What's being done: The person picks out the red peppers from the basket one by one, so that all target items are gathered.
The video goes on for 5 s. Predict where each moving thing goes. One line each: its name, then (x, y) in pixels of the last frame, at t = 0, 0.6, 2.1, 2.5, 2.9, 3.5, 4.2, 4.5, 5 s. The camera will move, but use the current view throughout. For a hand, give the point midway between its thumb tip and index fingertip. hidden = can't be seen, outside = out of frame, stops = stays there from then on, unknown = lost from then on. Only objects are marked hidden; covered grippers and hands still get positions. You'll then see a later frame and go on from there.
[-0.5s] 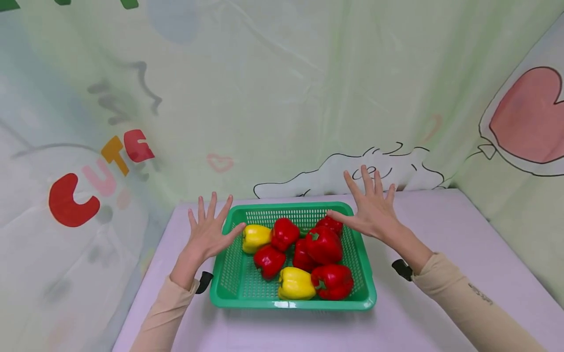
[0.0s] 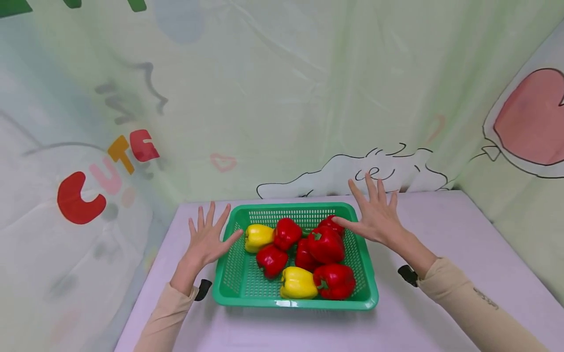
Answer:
red bell pepper: (326, 244) (326, 244) (324, 243) (323, 243) (324, 241) (333, 223) (367, 196) (376, 203) (382, 212)
left hand: (249, 218) (245, 228) (246, 235) stops

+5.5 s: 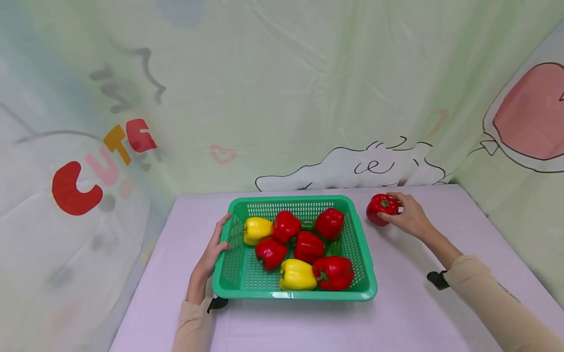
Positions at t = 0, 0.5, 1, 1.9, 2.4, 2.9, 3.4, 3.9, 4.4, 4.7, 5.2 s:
red bell pepper: (286, 226) (286, 226) (286, 226) (286, 226) (286, 226) (285, 227) (285, 228) (287, 235) (288, 239) (288, 236) (293, 222)
right hand: (395, 204) (397, 207) (396, 202) (346, 206) (308, 213) (300, 214) (295, 215) (294, 225) (293, 224) (294, 219) (301, 213)

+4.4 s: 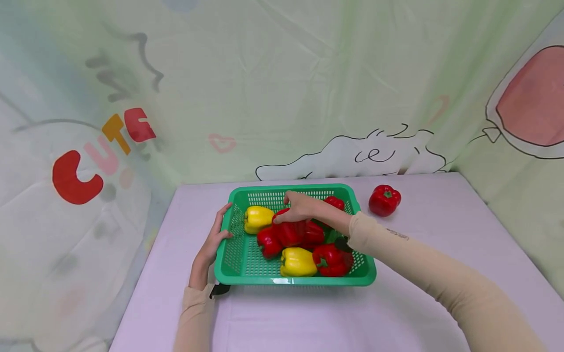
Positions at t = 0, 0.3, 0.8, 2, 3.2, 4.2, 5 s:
red bell pepper: (289, 228) (289, 226) (293, 211) (367, 185) (392, 227) stops
right hand: (293, 213) (294, 208) (301, 203) (381, 177) (406, 221) (402, 215) (344, 246)

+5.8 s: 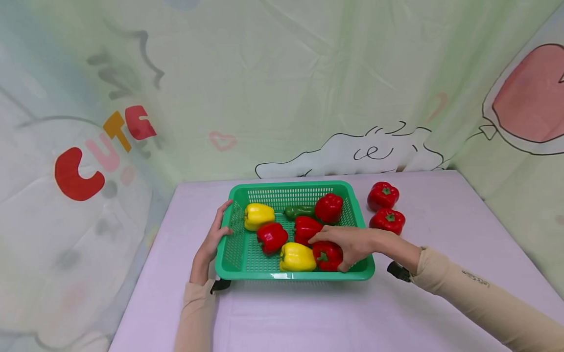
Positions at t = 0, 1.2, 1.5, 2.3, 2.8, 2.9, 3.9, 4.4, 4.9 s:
red bell pepper: (388, 222) (388, 222) (388, 222) (388, 222) (388, 222) (388, 222) (388, 222) (388, 222) (372, 205)
red bell pepper: (329, 255) (397, 243) (400, 254) (397, 257) (396, 254) (396, 252) (394, 246) stops
right hand: (339, 257) (413, 240) (415, 251) (412, 253) (411, 248) (411, 248) (409, 241) (402, 218) (378, 211)

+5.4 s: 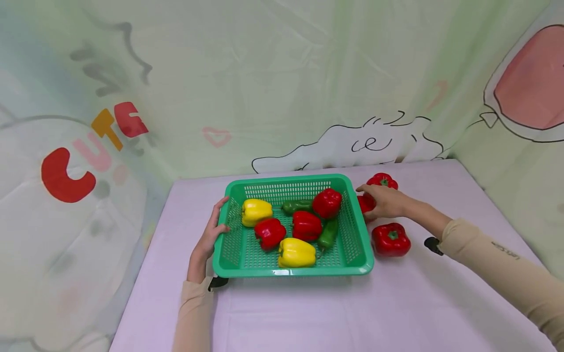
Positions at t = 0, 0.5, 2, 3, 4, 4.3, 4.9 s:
red bell pepper: (366, 203) (369, 206) (394, 205) (392, 212) stops
right hand: (372, 206) (375, 210) (410, 206) (416, 202) (334, 196) (298, 218) (277, 241)

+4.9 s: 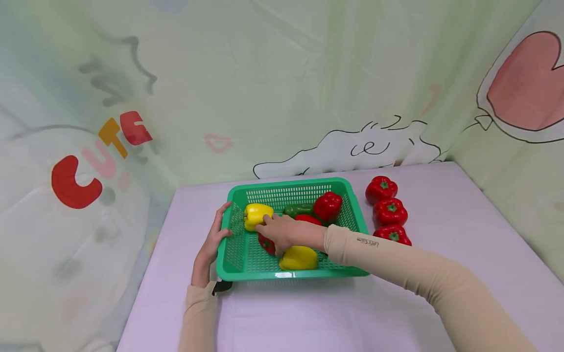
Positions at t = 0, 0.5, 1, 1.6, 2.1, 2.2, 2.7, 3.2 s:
red bell pepper: (269, 241) (271, 239) (276, 238) (281, 228) (288, 214) (291, 210) (310, 188) (351, 171)
right hand: (280, 244) (282, 240) (287, 238) (293, 227) (299, 216) (302, 212) (323, 189) (363, 173)

